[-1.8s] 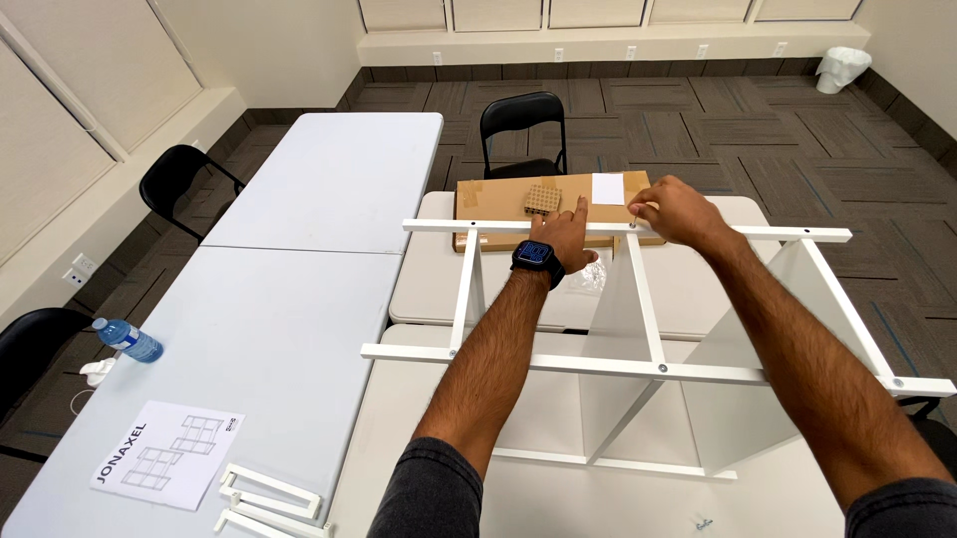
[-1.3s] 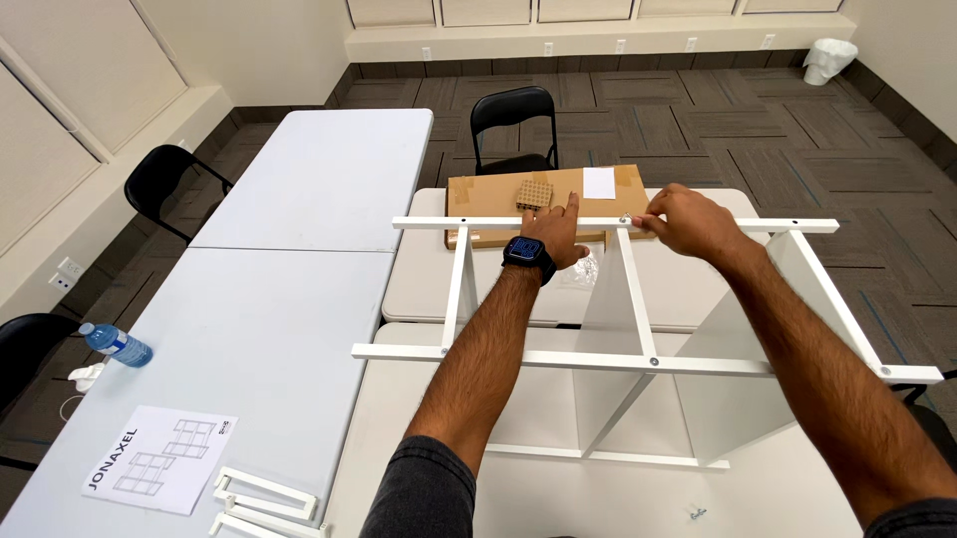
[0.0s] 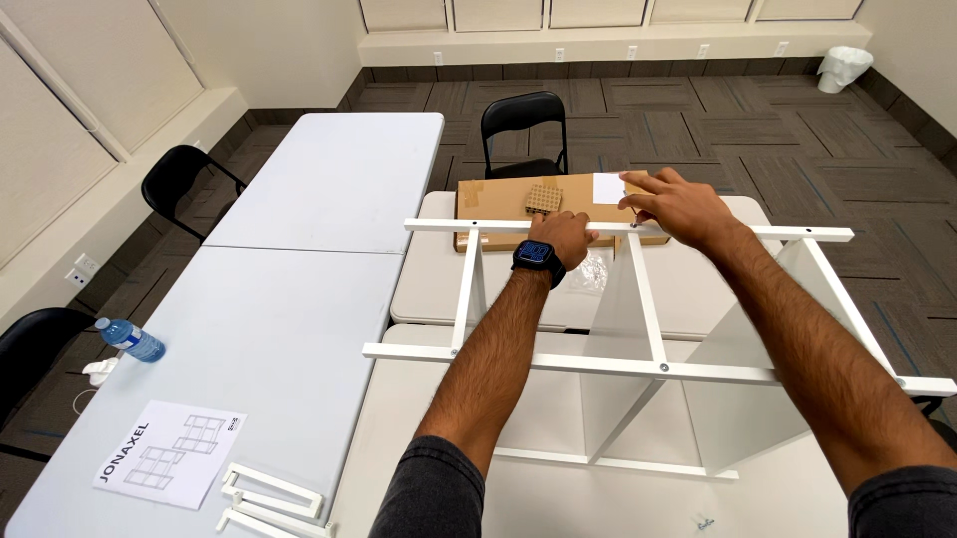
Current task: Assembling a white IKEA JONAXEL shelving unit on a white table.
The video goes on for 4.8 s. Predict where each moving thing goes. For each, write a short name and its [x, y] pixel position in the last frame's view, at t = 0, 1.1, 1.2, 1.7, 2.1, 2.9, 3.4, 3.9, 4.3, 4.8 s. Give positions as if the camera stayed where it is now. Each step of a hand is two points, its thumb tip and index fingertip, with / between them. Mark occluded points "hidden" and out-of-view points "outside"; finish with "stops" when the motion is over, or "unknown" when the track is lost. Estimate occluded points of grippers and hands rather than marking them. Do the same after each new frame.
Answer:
small metal Allen key: [628, 211] [635, 212] [637, 214] hidden hidden hidden hidden hidden hidden [826, 216]
small silver screw: [709, 522] [709, 522] [709, 522] [709, 522] [709, 522] [715, 531] [740, 530] [760, 434] [778, 350] [804, 225]
left hand: [596, 232]/[585, 225] [600, 231]/[582, 230] [597, 233]/[583, 229] [690, 261]/[695, 247] [790, 490]/[802, 490] outside/[666, 531] outside/[671, 531] [941, 522]/[941, 515] outside [770, 228]/[764, 219]
right hand: [635, 223]/[624, 209] [640, 210]/[638, 211] [648, 208]/[644, 206] [841, 302]/[831, 310] [918, 474]/[910, 471] [715, 537]/[704, 522] [725, 522]/[727, 526] [948, 489]/[930, 471] outside [809, 223]/[811, 212]

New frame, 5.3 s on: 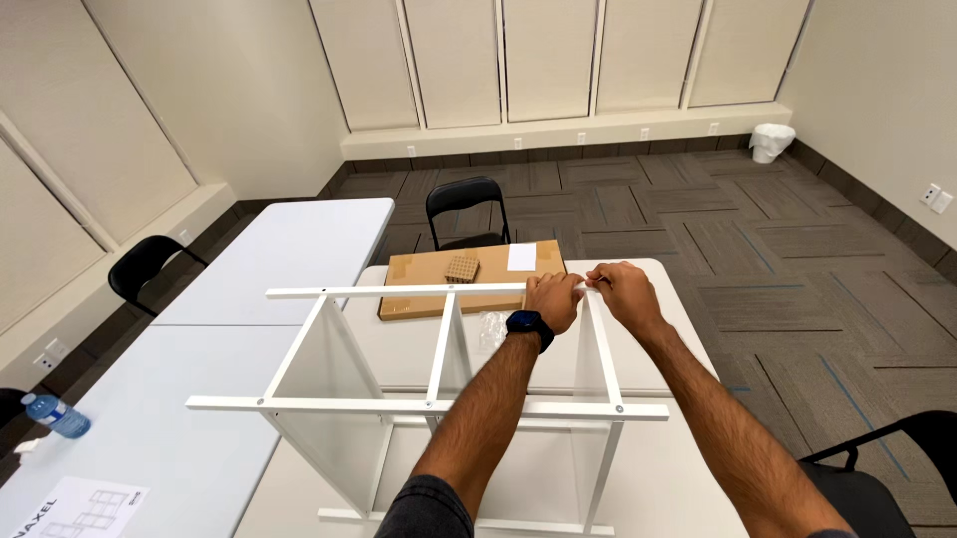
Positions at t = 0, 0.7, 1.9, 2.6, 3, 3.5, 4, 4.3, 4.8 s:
small metal Allen key: [591, 279] [589, 280] [613, 273] [595, 271] [592, 272] [593, 271] [590, 277] [585, 272] [576, 265]
left hand: [581, 291]/[581, 282] [581, 293]/[580, 279] [585, 293]/[581, 282] [585, 292]/[582, 281] [586, 294]/[582, 282] [585, 294]/[585, 277] [587, 304]/[588, 280] [589, 317]/[587, 273] [585, 325]/[584, 277]
right hand: [594, 282]/[591, 280] [599, 280]/[592, 282] [607, 279]/[608, 280] [601, 268]/[598, 269] [596, 267]/[592, 268] [604, 270]/[596, 270] [585, 272]/[584, 283] [587, 285]/[583, 285] [581, 269]/[575, 259]

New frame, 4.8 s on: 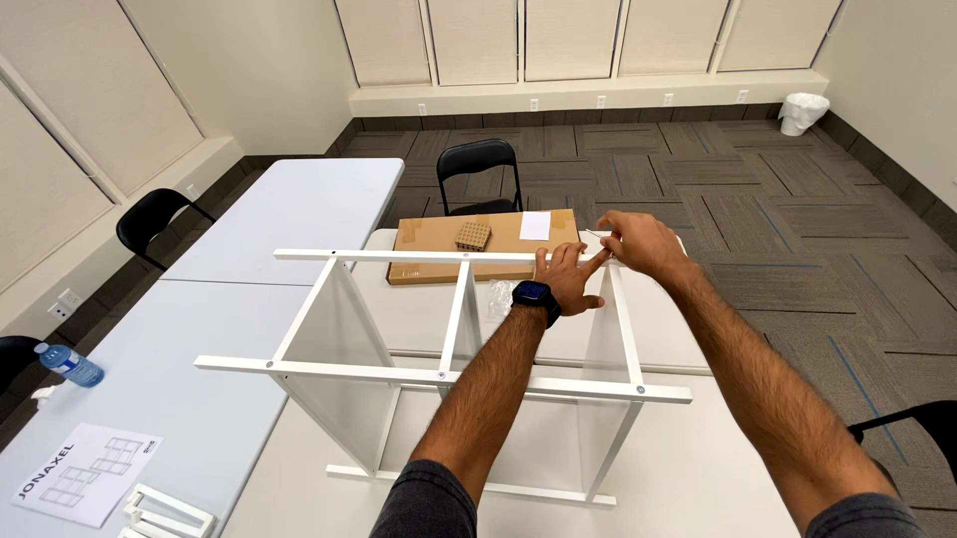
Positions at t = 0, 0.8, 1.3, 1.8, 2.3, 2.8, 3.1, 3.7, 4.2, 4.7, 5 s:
small metal Allen key: [601, 236] [624, 248] [622, 247] [619, 247] [616, 246] hidden hidden hidden [620, 253] stops
right hand: [606, 241]/[600, 230] [629, 246]/[638, 264] [600, 235]/[603, 246] [612, 251]/[625, 271] [617, 238]/[624, 239] [589, 252]/[592, 258] [615, 245]/[620, 245] [586, 247]/[588, 250] [626, 263]/[636, 266] [593, 242]/[593, 246] [626, 239]/[628, 240]

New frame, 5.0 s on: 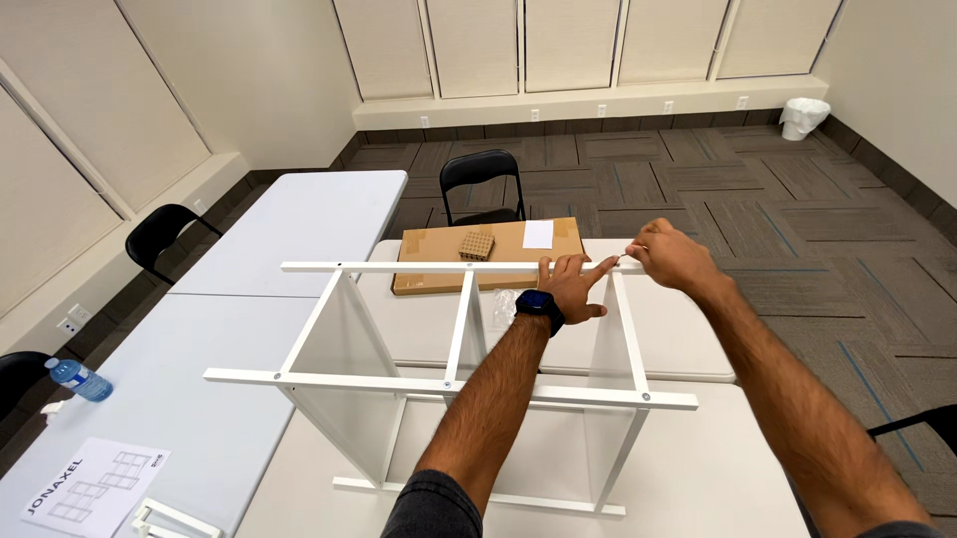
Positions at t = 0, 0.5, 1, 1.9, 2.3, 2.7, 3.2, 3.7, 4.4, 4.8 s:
small metal Allen key: [624, 256] hidden hidden hidden hidden hidden hidden [608, 251] [636, 351] [629, 501]
left hand: [607, 310]/[613, 258] [609, 309]/[612, 259] [608, 310]/[609, 264] [589, 274]/[588, 258] [589, 274]/[589, 253] [594, 270]/[590, 264] [596, 270]/[591, 266] [594, 279]/[583, 256] [590, 436]/[600, 438] [568, 508]/[574, 503]
right hand: [630, 249]/[631, 249] [616, 268]/[618, 274] [604, 252]/[604, 260] [594, 248]/[616, 261] [596, 239]/[627, 257] [594, 235]/[623, 258] [606, 235]/[623, 255] [604, 240]/[608, 248] [640, 351]/[639, 374] [636, 512]/[630, 514]

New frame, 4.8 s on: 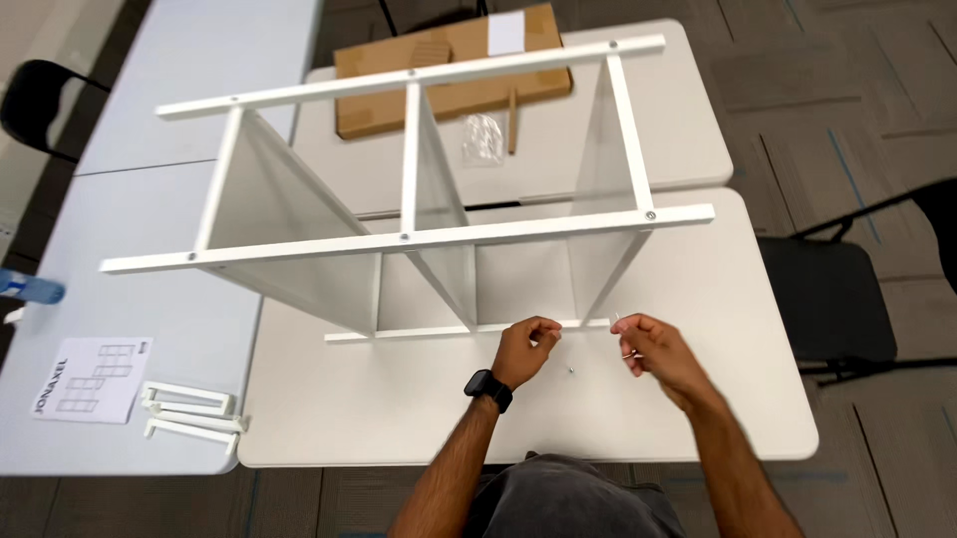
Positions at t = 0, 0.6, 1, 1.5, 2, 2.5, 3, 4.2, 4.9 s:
small metal Allen key: [615, 321] [611, 399] [611, 404] [457, 367] [334, 316] [232, 166] [226, 34] [286, 73] [265, 64]
small silver screw: [571, 369] [526, 373] [487, 377] [426, 382] [264, 343] [182, 197] [218, 73] [257, 85] [260, 86]
left hand: [554, 334]/[559, 329] [574, 378]/[577, 374] [567, 377]/[573, 384] [420, 376]/[422, 377] [266, 344]/[270, 338] [214, 192]/[212, 184] [234, 68]/[232, 63] [273, 94]/[275, 87] [277, 89]/[274, 88]
right hand: [621, 330]/[615, 332] [609, 403]/[604, 409] [606, 409]/[604, 420] [451, 381]/[450, 381] [314, 332]/[315, 330] [213, 185]/[227, 179] [233, 66]/[235, 47] [290, 72]/[284, 66] [263, 67]/[261, 61]

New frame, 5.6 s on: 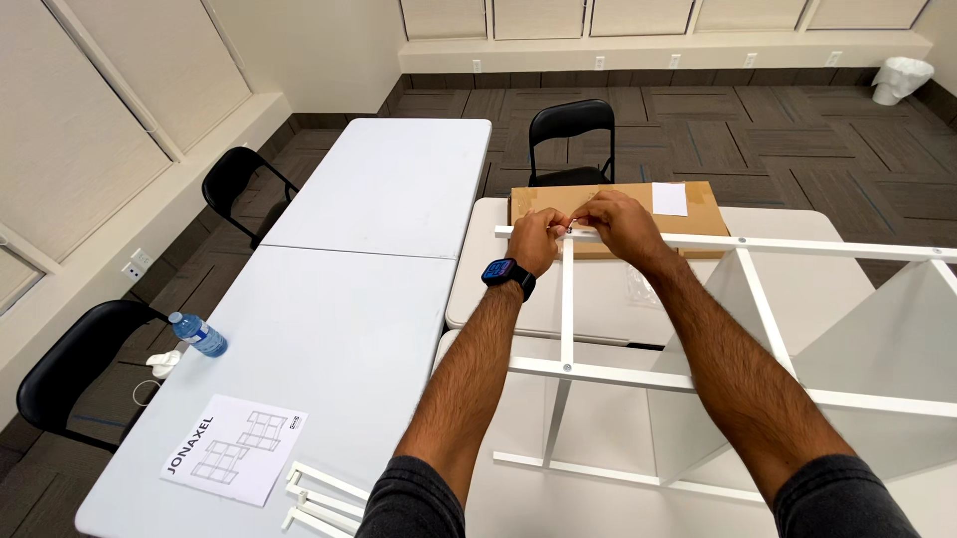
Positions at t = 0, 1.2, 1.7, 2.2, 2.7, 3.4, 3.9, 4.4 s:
left hand: [565, 228]/[568, 225] [568, 228]/[571, 225] [568, 228]/[569, 222] [561, 241]/[559, 232] [579, 261]/[564, 230] stops
right hand: [580, 220]/[575, 217] [571, 225]/[564, 217] [575, 225]/[572, 235] [551, 239]/[552, 231] [558, 222]/[556, 222] [547, 223]/[548, 226] [554, 223]/[566, 242] [568, 209]/[584, 237]

